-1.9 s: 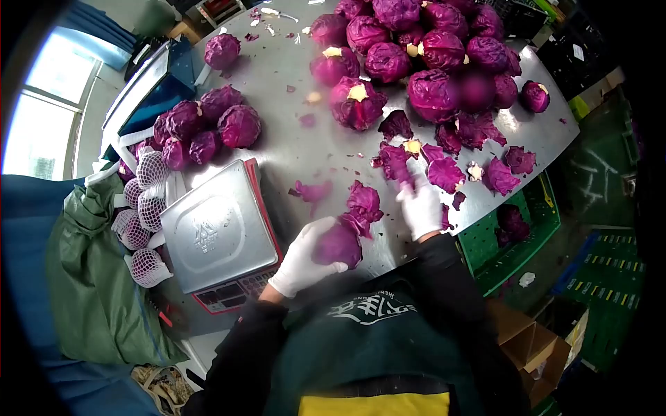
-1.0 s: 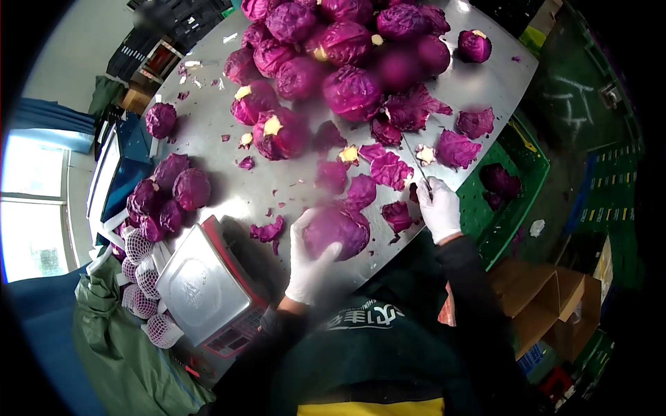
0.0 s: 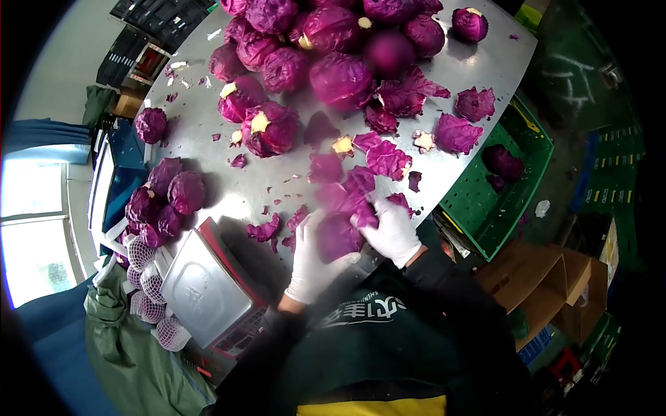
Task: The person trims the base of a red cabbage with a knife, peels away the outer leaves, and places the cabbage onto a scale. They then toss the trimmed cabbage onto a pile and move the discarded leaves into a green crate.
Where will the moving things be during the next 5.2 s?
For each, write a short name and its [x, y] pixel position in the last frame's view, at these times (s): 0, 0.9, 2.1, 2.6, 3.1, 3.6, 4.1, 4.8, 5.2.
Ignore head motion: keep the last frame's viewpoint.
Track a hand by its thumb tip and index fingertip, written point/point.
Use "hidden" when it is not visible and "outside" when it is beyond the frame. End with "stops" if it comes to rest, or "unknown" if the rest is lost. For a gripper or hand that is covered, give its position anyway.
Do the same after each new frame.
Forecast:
red cabbage: [337, 235] [321, 243] [341, 255] [341, 248] [336, 249] [344, 253] [336, 248] [324, 256] [305, 265]
knife with wooden handle: hidden hidden [384, 177] [371, 206] [356, 236] [364, 227] [365, 243] [371, 196] [375, 164]
left hand: [350, 255]/[321, 211] [295, 252]/[298, 217] [354, 287]/[314, 225] [349, 274]/[328, 215] [351, 269]/[317, 226] [353, 273]/[321, 222] [350, 265]/[320, 229] [335, 287]/[313, 232] [287, 293]/[287, 233]
right hand: [352, 220]/[365, 193] [390, 175]/[398, 155] [385, 195]/[394, 175] [356, 248]/[343, 231] [343, 253]/[339, 219] [348, 229]/[351, 227] [351, 260]/[343, 226] [334, 252]/[327, 205] [368, 181]/[373, 172]

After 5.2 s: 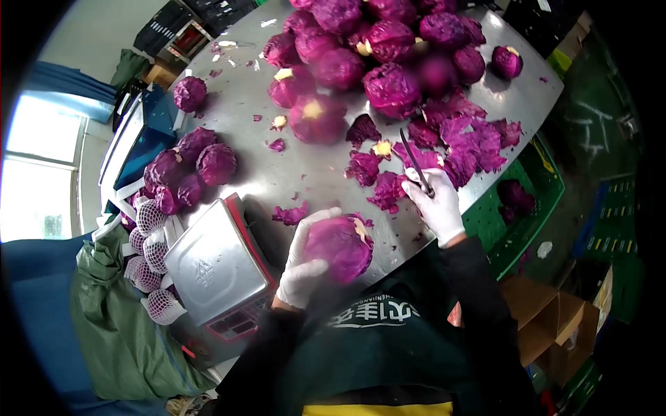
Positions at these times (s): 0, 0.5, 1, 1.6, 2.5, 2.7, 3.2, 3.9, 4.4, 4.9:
red cabbage: [338, 249] [335, 252] [330, 254] [312, 233] [133, 193] [142, 195] stops
red cabbage: hidden hidden hidden [303, 46] [303, 46] [303, 46] [303, 46] [297, 62] [344, 204] [361, 233]
knife with wooden handle: [416, 166] [347, 246] [368, 242] [394, 199] [375, 209] [367, 209] [375, 184] [474, 178] [438, 194] [386, 234]
heap of loose purple cabbage leaves: [460, 146] [460, 146] [460, 146] [460, 146] [460, 146] [460, 146] [460, 146] [486, 137] [476, 141] [476, 141]
left hand: [325, 268]/[331, 212] [304, 255]/[332, 224] [295, 259]/[325, 222] [262, 230]/[315, 206] [134, 175]/[116, 195] [141, 176]/[125, 194] [258, 78]/[227, 43] [306, 64]/[310, 51] [354, 234]/[327, 167] [369, 259]/[356, 200]
right hand: [409, 180]/[413, 174] [358, 239]/[346, 222] [374, 247]/[362, 221] [381, 202]/[382, 191] [373, 228]/[370, 220] [366, 228]/[362, 218] [359, 190]/[370, 163] [462, 173]/[466, 159] [429, 197]/[426, 188] [389, 250]/[392, 225]

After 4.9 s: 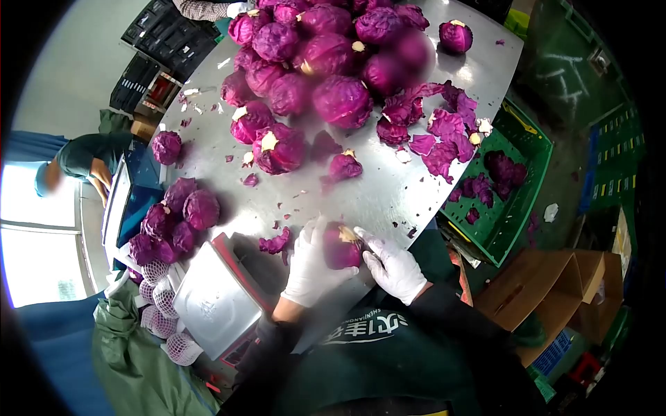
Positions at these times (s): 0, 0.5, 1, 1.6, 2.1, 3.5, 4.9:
red cabbage: [339, 248] [336, 241] [329, 251] [335, 231] [340, 240] [348, 239] [300, 246]
knife with wooden handle: [360, 243] [351, 231] [350, 226] [344, 230] [408, 176] [381, 177] [390, 195]
left hand: [350, 271]/[323, 218] [345, 255]/[320, 210] [333, 279]/[312, 220] [351, 251]/[323, 213] [347, 268]/[319, 212] [350, 267]/[339, 206] [280, 236]/[280, 229]
right hand: [366, 259]/[364, 234] [372, 246]/[374, 242] [349, 237]/[348, 226] [356, 244]/[357, 207] [405, 180]/[408, 168] [381, 180]/[386, 182] [380, 216]/[384, 211]

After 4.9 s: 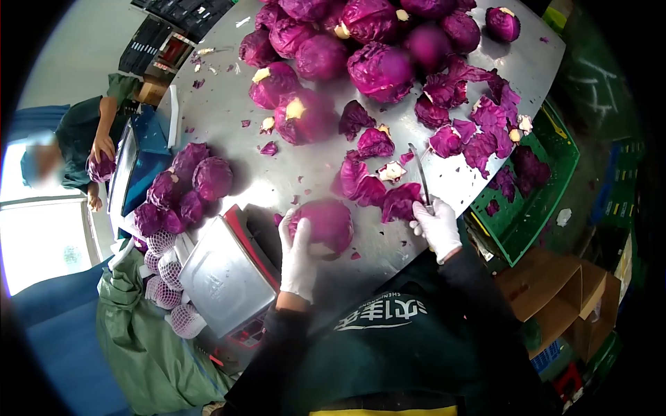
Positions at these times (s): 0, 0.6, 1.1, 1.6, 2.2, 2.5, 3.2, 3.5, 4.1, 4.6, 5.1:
red cabbage: [322, 228] [353, 218] [358, 215] [353, 218] [363, 216] [365, 215] [342, 243] [323, 244] [311, 228] [319, 238] [318, 231]
knife with wooden handle: [423, 182] [363, 191] [362, 209] [398, 167] [370, 212] [408, 164] [353, 210] [403, 136] [458, 136] [434, 144] [403, 155]
left hand: [303, 219]/[302, 209] [364, 237]/[319, 196] [371, 236]/[327, 188] [366, 248]/[318, 192] [364, 241]/[341, 180] [364, 246]/[344, 182] [359, 258]/[322, 219] [317, 245]/[300, 224] [270, 227]/[306, 210] [285, 224]/[317, 215] [278, 227]/[308, 208]
right hand: [411, 204]/[414, 197] [379, 215]/[376, 190] [375, 221]/[375, 183] [401, 171]/[398, 162] [379, 224]/[381, 183] [400, 175]/[402, 159] [372, 220]/[379, 208] [399, 166]/[412, 136] [432, 163]/[441, 149] [322, 241]/[318, 225] [335, 252]/[317, 222]

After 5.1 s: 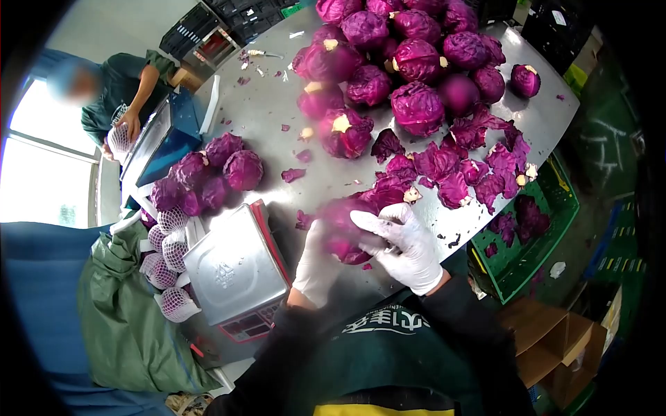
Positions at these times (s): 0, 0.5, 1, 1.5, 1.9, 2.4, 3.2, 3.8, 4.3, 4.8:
red cabbage: [347, 231] [347, 233] [329, 246] [180, 158] hidden hidden [212, 131] stops
red cabbage: [330, 61] [330, 61] [330, 61] [330, 61] [330, 61] [330, 61] [324, 55] [384, 177] [372, 241] [371, 249]
knife with wooden handle: [433, 176] [402, 180] [416, 163] [400, 199] [374, 212] [376, 204] [521, 178] [474, 183] [417, 249] [393, 241]
heap of loose purple cabbage leaves: [479, 161] [479, 161] [479, 161] [479, 161] [479, 161] [479, 161] [498, 154] stops
left hand: [316, 218]/[340, 211] [311, 226]/[336, 203] [293, 251]/[319, 208] [195, 159]/[165, 144] [210, 121]/[194, 97] [230, 111]/[213, 98] [295, 39]/[321, 43] [347, 165]/[408, 166] [370, 247]/[362, 212] [380, 258]/[363, 215]
right hand: [366, 246]/[360, 215] [376, 231]/[376, 204] [401, 188]/[401, 187] [388, 216]/[387, 218] [365, 237]/[364, 224] [362, 217]/[358, 206] [505, 182]/[511, 168] [446, 210]/[441, 187] [400, 258]/[403, 244] [405, 259]/[407, 250]

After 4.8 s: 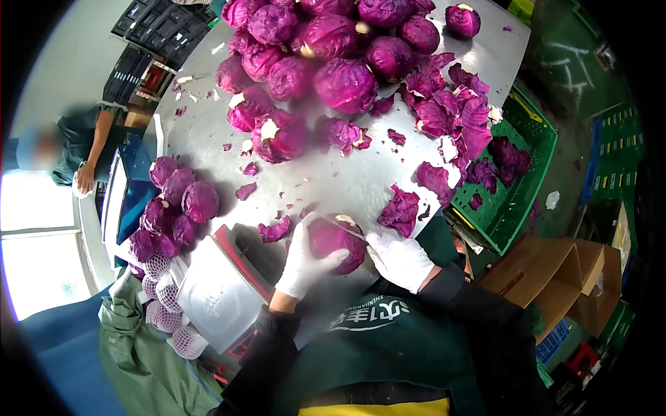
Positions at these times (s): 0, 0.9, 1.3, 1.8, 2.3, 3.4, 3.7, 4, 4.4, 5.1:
red cabbage: [337, 244] [340, 236] [342, 223] [351, 222] [341, 225] [329, 242] [336, 245] [320, 247] [323, 252] [330, 251]
knife with wooden handle: [354, 233] [370, 229] [350, 223] [362, 166] [362, 205] hidden hidden hidden [337, 222] [360, 215]
left hand: [345, 254]/[317, 215] [348, 261]/[310, 213] [356, 240]/[319, 200] [351, 237]/[325, 192] [347, 250]/[313, 201] [342, 267]/[295, 217] [331, 275]/[306, 212] [329, 278]/[288, 226] [333, 271]/[303, 227] [341, 278]/[302, 226]
right hand: [371, 249]/[371, 237] [369, 241]/[366, 224] [368, 232]/[362, 193] [375, 187]/[376, 172] [351, 237]/[361, 196] [355, 180]/[358, 156] [337, 220]/[336, 208] [345, 231]/[349, 217] [339, 251]/[341, 238] [347, 221]/[350, 216]

